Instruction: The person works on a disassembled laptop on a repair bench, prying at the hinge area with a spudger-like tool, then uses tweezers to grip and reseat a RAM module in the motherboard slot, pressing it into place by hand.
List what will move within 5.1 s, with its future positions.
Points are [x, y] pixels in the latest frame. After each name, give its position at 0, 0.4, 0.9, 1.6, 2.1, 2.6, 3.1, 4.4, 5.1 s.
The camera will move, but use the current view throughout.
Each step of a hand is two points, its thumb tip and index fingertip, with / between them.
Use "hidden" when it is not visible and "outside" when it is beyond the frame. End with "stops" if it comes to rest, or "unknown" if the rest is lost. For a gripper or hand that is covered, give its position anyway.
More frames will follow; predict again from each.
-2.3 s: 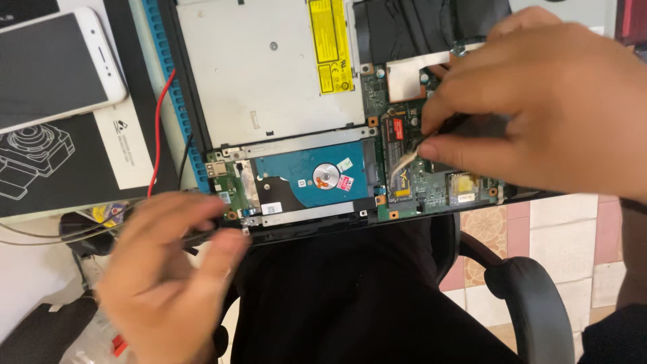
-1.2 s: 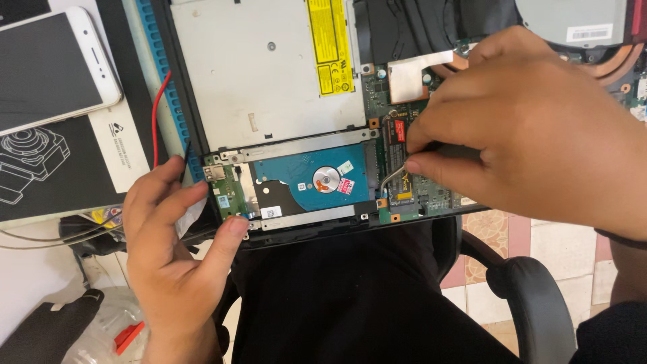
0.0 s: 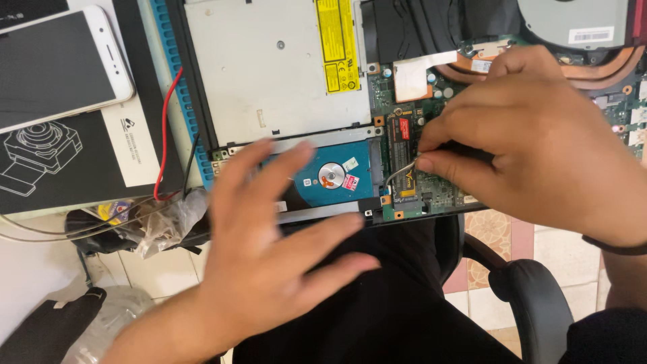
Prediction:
curved metal tweezers: [412, 165] [407, 168] [394, 181] [380, 176] [386, 177] [380, 183] [380, 175] [382, 177] [438, 190]
left hand: [364, 266]/[349, 218] [365, 267]/[374, 198] [348, 259]/[362, 208] [340, 267]/[345, 209] [343, 265]/[362, 207] [336, 263]/[362, 206] [334, 267]/[362, 206] [349, 254]/[368, 203] [344, 264]/[366, 203]
right hand: [427, 170]/[436, 152] [420, 176]/[433, 155] [408, 188]/[417, 168] [394, 182]/[404, 158] [401, 190]/[411, 165] [397, 190]/[421, 174] [392, 177]/[417, 164] [397, 179]/[419, 164] [448, 192]/[458, 164]

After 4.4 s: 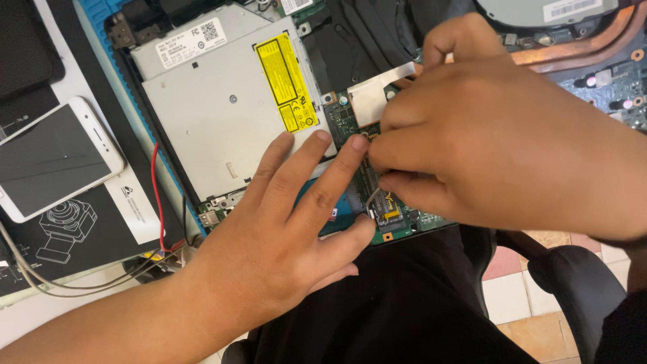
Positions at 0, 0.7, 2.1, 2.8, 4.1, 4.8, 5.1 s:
curved metal tweezers: [377, 191] [441, 195] [400, 183] [405, 174] [403, 175] [393, 174] [392, 178]
left hand: [358, 272]/[366, 220] [354, 282]/[364, 221] [329, 293]/[315, 240] [335, 284]/[322, 228] [333, 277]/[323, 221] stops
right hand: [394, 191]/[414, 172] [453, 195]/[458, 165] [413, 188]/[423, 170] [421, 180]/[426, 159] [421, 179]/[424, 160] [406, 178]/[403, 152] [403, 184]/[404, 163]

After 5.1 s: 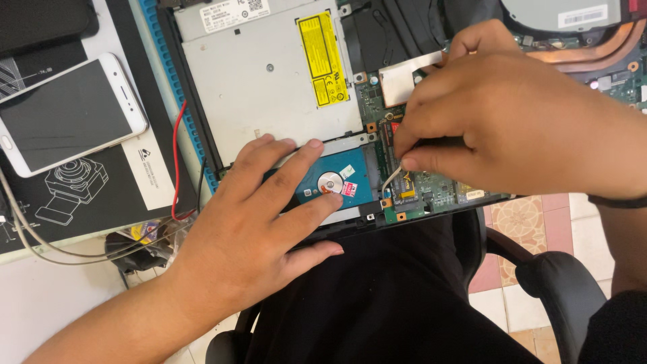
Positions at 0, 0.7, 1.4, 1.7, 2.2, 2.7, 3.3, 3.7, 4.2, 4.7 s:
curved metal tweezers: [399, 169] [406, 167] [403, 169] [402, 169] [398, 171] [392, 174] [386, 177] [391, 171] [393, 176] [392, 176]
left hand: [333, 258]/[330, 201] [334, 256]/[330, 201] [335, 257]/[331, 202] [352, 265]/[351, 207] [367, 251]/[381, 203] [357, 253]/[375, 203] [347, 251]/[362, 205] [350, 260]/[363, 205] [350, 259]/[347, 202] [351, 257]/[350, 202]
right hand: [410, 175]/[412, 156] [424, 169]/[427, 150] [421, 173]/[424, 161] [419, 174]/[423, 160] [408, 176]/[418, 162] [404, 181]/[409, 166] [395, 189]/[403, 172] [404, 183]/[409, 163] stops

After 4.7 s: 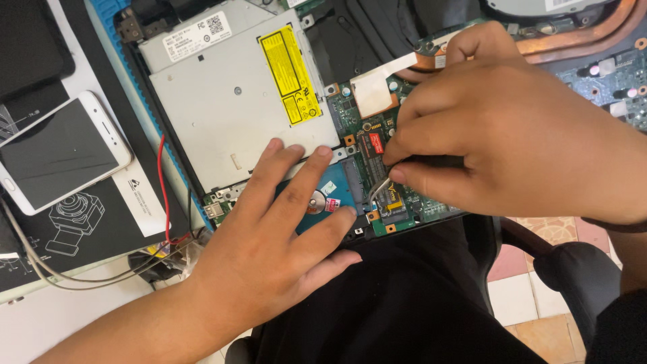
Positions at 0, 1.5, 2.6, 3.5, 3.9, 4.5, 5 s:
curved metal tweezers: [386, 181] [388, 175] [438, 182] [456, 202] [450, 200] [446, 200] [440, 201]
left hand: [352, 265]/[345, 211] [355, 265]/[351, 209] [358, 262]/[363, 195] [370, 264]/[359, 203] stops
right hand: [401, 186]/[403, 166] [409, 175]/[406, 161] [458, 195]/[446, 163] [482, 204]/[477, 194] [477, 204]/[470, 193] [471, 207]/[461, 192] [465, 206]/[461, 195]

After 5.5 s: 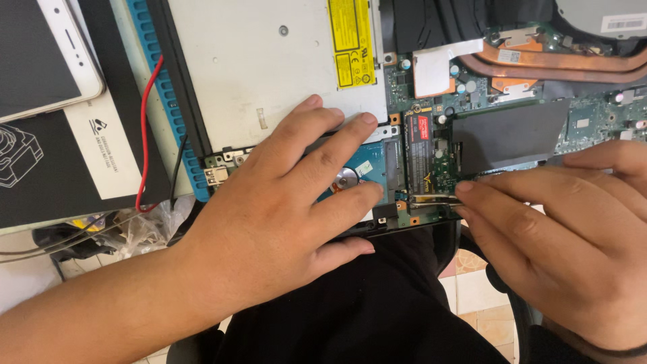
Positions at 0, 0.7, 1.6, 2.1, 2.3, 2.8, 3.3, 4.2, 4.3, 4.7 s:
right hand: [463, 204]/[467, 191] [460, 202]/[468, 194] [462, 195]/[471, 191] [463, 203]/[466, 188] [461, 203]/[461, 188] [451, 199]/[464, 192] [467, 200]/[474, 190] [462, 201]/[469, 193] [461, 200]/[469, 193] [461, 195]/[472, 192]

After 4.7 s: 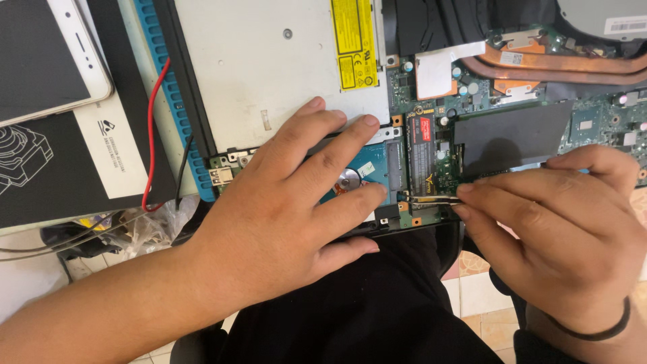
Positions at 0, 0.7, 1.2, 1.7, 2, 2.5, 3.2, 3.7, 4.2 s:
right hand: [464, 197]/[475, 194] [463, 199]/[476, 189] [469, 206]/[476, 198] [471, 216]/[474, 201] [475, 217]/[476, 200] [473, 216]/[472, 202] [476, 216]/[477, 201] [474, 211]/[475, 199] [474, 210]/[474, 199]

